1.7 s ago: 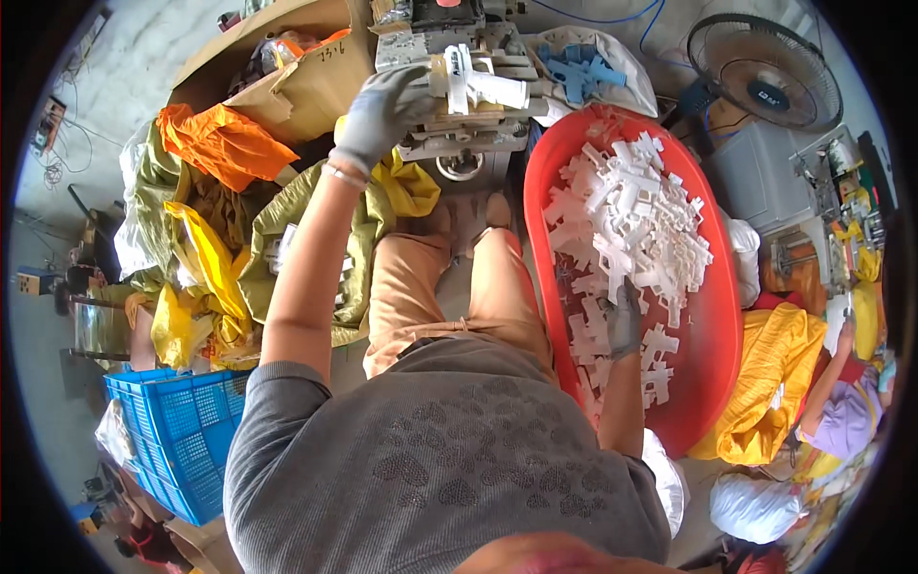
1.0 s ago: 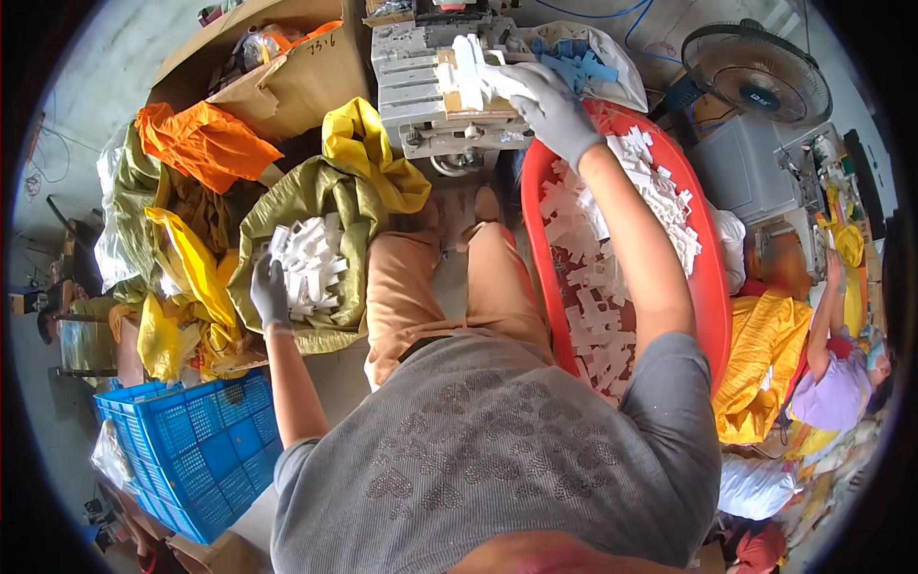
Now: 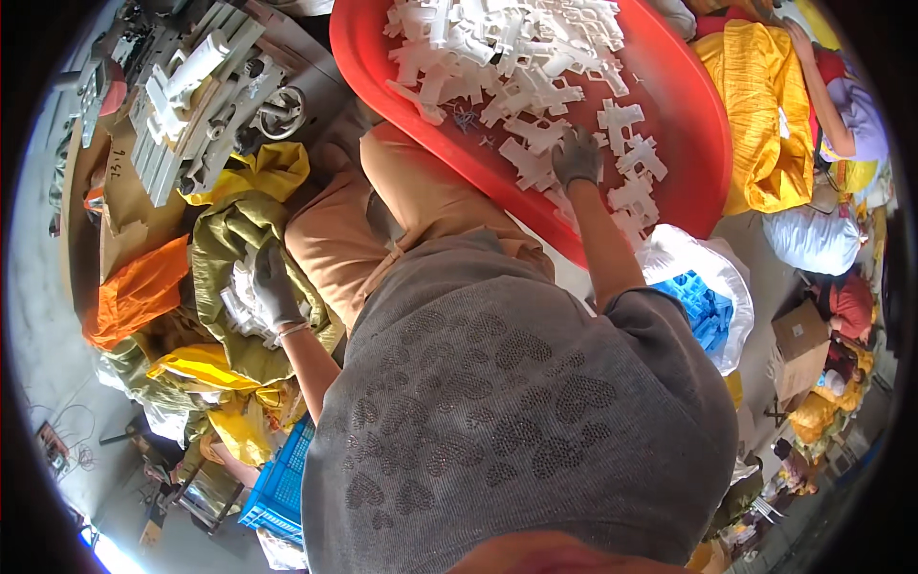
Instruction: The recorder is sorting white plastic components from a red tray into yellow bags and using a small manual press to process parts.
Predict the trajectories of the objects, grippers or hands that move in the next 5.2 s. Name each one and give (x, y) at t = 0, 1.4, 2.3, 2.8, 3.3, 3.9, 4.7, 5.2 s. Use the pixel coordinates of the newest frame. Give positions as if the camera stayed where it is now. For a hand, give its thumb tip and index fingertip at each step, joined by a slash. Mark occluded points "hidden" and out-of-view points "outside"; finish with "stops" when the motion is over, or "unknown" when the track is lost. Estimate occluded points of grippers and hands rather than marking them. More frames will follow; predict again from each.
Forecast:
white plastic toy gun shell: (182, 80) (163, 78) hidden hidden hidden hidden hidden hidden
white plastic toy gun shell: hidden outside (181, 82) (181, 82) (181, 82) (181, 82) (173, 70) (199, 292)
white plastic toy gun shell: hidden hidden hidden hidden hidden hidden outside (186, 84)
left hand: (272, 249)/(271, 240) (147, 147)/(131, 140) (237, 325)/(233, 324) (249, 283)/(246, 276) (259, 278)/(257, 268) (267, 268)/(267, 259) (152, 139)/(139, 134) (213, 322)/(205, 318)
right hand: (553, 147)/(564, 127) outside (443, 33)/(430, 21) (552, 179)/(543, 149) (486, 133)/(503, 110) (514, 149)/(516, 120) outside (236, 49)/(212, 47)

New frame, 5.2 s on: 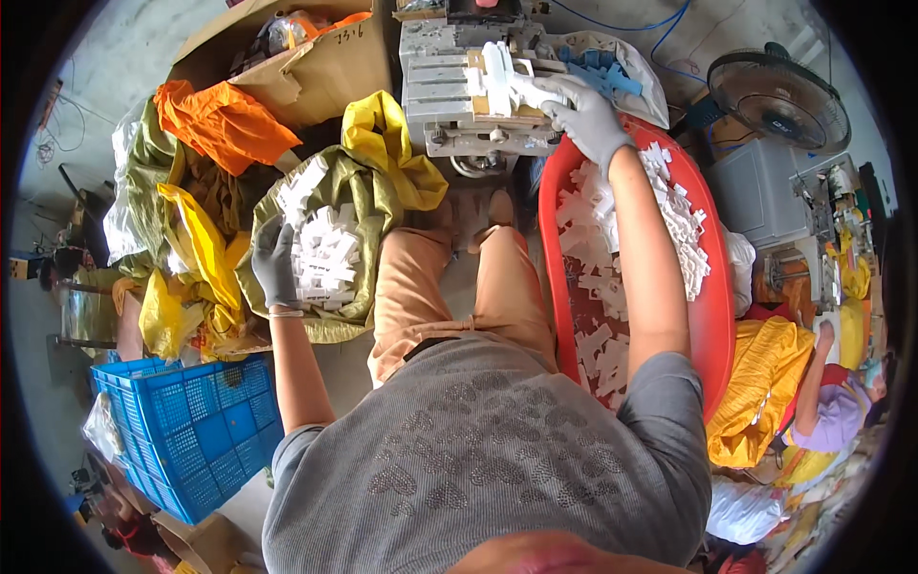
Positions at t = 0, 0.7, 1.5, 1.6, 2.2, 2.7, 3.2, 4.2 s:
white plastic toy gun shell: (508, 82) (517, 81) (517, 81) (517, 81) (517, 81) (514, 78) (308, 150) hidden
white plastic toy gun shell: hidden hidden hidden hidden hidden (645, 224) (516, 75) (516, 83)
left hand: (288, 223)/(282, 213) (286, 245)/(285, 241) (331, 227)/(334, 222) (332, 225)/(335, 218) (376, 160)/(379, 148) (479, 86)/(472, 62) (291, 184)/(284, 173) (322, 220)/(323, 211)
right hand: (547, 106)/(536, 83) (627, 355)/(634, 358) (594, 304)/(604, 287) (600, 299)/(606, 282) (619, 293)/(624, 282) (669, 253)/(669, 238) (548, 97)/(542, 79) (578, 324)/(596, 313)

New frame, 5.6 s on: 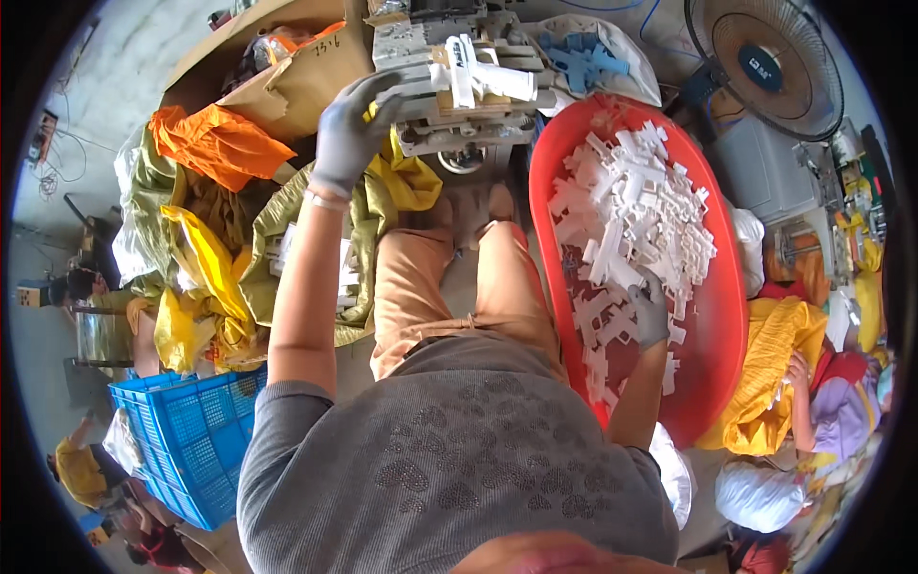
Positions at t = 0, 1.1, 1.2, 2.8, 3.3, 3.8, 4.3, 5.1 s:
white plastic toy gun shell: (612, 261) (479, 78) (479, 78) (479, 78) (456, 45) hidden hidden hidden
white plastic toy gun shell: hidden hidden hidden hidden (635, 170) (475, 75) (483, 75) (483, 75)
left hand: (395, 101)/(395, 78) (270, 270)/(260, 262) (271, 271)/(262, 263) (377, 118)/(380, 103) (409, 75)/(401, 55) (262, 252)/(261, 244) (321, 236)/(323, 226) (345, 239)/(348, 231)
right hand: (632, 289)/(636, 270) (601, 168)/(602, 153) (609, 201)/(612, 187) (623, 305)/(624, 287) (653, 208)/(653, 192) (517, 90)/(504, 70) (610, 287)/(611, 283) (610, 317)/(613, 299)

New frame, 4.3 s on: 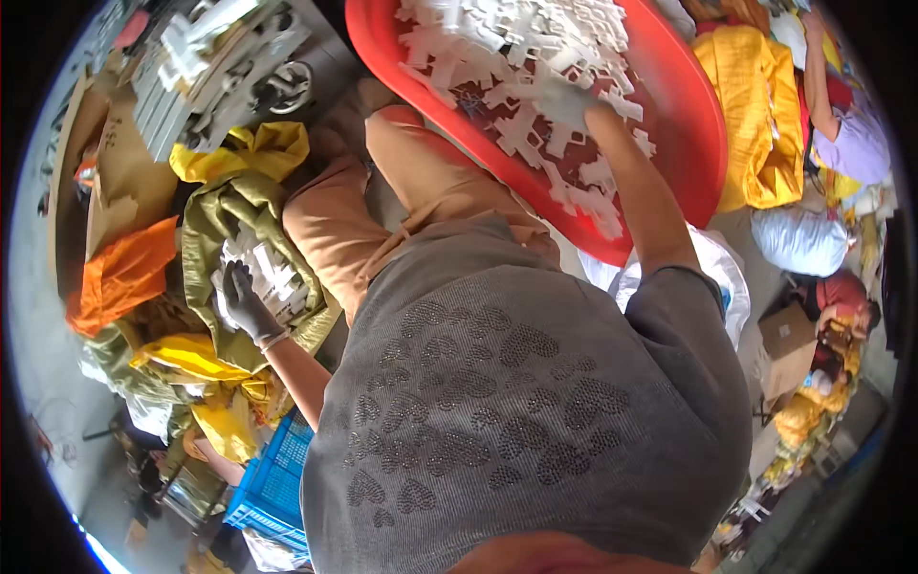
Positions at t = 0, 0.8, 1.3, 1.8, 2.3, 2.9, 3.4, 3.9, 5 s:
white plastic toy gun shell: (198, 39) (198, 39) (198, 39) (184, 44) (173, 260) hidden hidden hidden hidden
white plastic toy gun shell: hidden hidden (543, 119) outside (216, 31) (200, 39) (200, 39) (200, 39) (180, 38)
left hand: (234, 271)/(230, 260) (252, 256)/(250, 245) (198, 208)/(190, 196) (175, 82)/(160, 77) (189, 288)/(183, 286) (243, 300)/(242, 294) (253, 256)/(253, 247) (261, 262)/(261, 252) (167, 99)/(145, 90)
right hand: (531, 104)/(530, 98) (552, 132)/(544, 112) (561, 127)/(556, 103) outside (256, 8)/(226, 7) (613, 140)/(628, 135) (537, 123)/(545, 116) (478, 61)/(460, 37) outside

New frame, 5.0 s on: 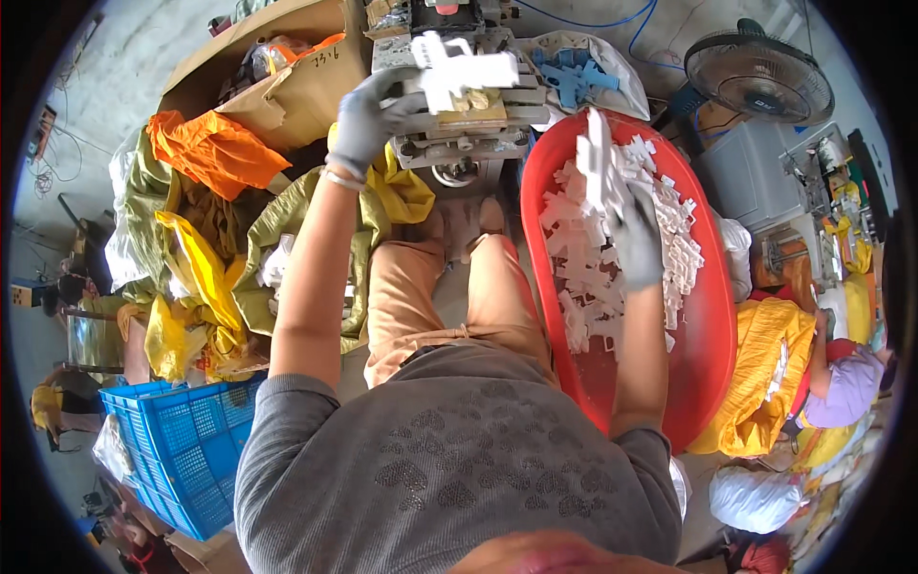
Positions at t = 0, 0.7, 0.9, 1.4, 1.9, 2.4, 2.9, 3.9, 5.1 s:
white plastic toy gun shell: (600, 165) (475, 100) (477, 98) (477, 98) (477, 98) (477, 98) (478, 75) (295, 250) hidden
white plastic toy gun shell: hidden hidden hidden hidden hidden hidden (626, 236) (488, 91) (416, 81)
left hand: (419, 100)/(412, 74) (311, 252)/(304, 242) (321, 255)/(317, 245) (358, 259)/(359, 252) (362, 262)/(364, 255) (367, 185)/(371, 172) (434, 88)/(429, 64) (293, 268)/(287, 262) (304, 254)/(302, 244)
right hand: (628, 204)/(627, 184) (516, 99)/(518, 82) (592, 174)/(593, 164) (561, 311)/(569, 299) (562, 296)/(565, 294) (594, 294)/(601, 291) (644, 258)/(640, 255) (514, 111)/(505, 91) (578, 340)/(577, 335)

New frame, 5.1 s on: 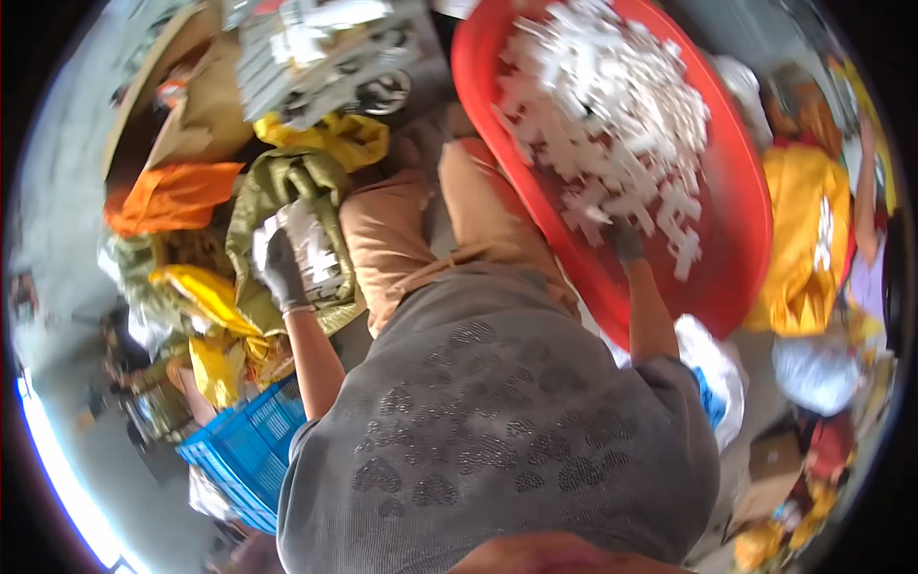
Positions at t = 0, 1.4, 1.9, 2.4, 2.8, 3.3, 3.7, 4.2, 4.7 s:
white plastic toy gun shell: (318, 26) (273, 235) hidden hidden hidden hidden hidden hidden hidden
white plastic toy gun shell: hidden (321, 16) (335, 10) (335, 10) (335, 10) (335, 10) (322, 5) (229, 227) hidden
white plastic toy gun shell: hidden hidden hidden hidden (596, 229) (608, 189) (628, 162) outside (355, 12)
left hand: (283, 237)/(279, 229) (257, 272)/(251, 268) (274, 260)/(268, 256) (305, 207)/(304, 198) (317, 217)/(314, 210) (271, 95)/(268, 80) (316, 41)/(303, 15) (246, 254)/(238, 249) (282, 274)/(277, 272)
right hand: (606, 227)/(604, 220) outside (604, 104)/(600, 90) (583, 206)/(591, 190) (600, 201)/(593, 192) (617, 197)/(614, 189) (654, 173)/(633, 157) (395, 1)/outside outside

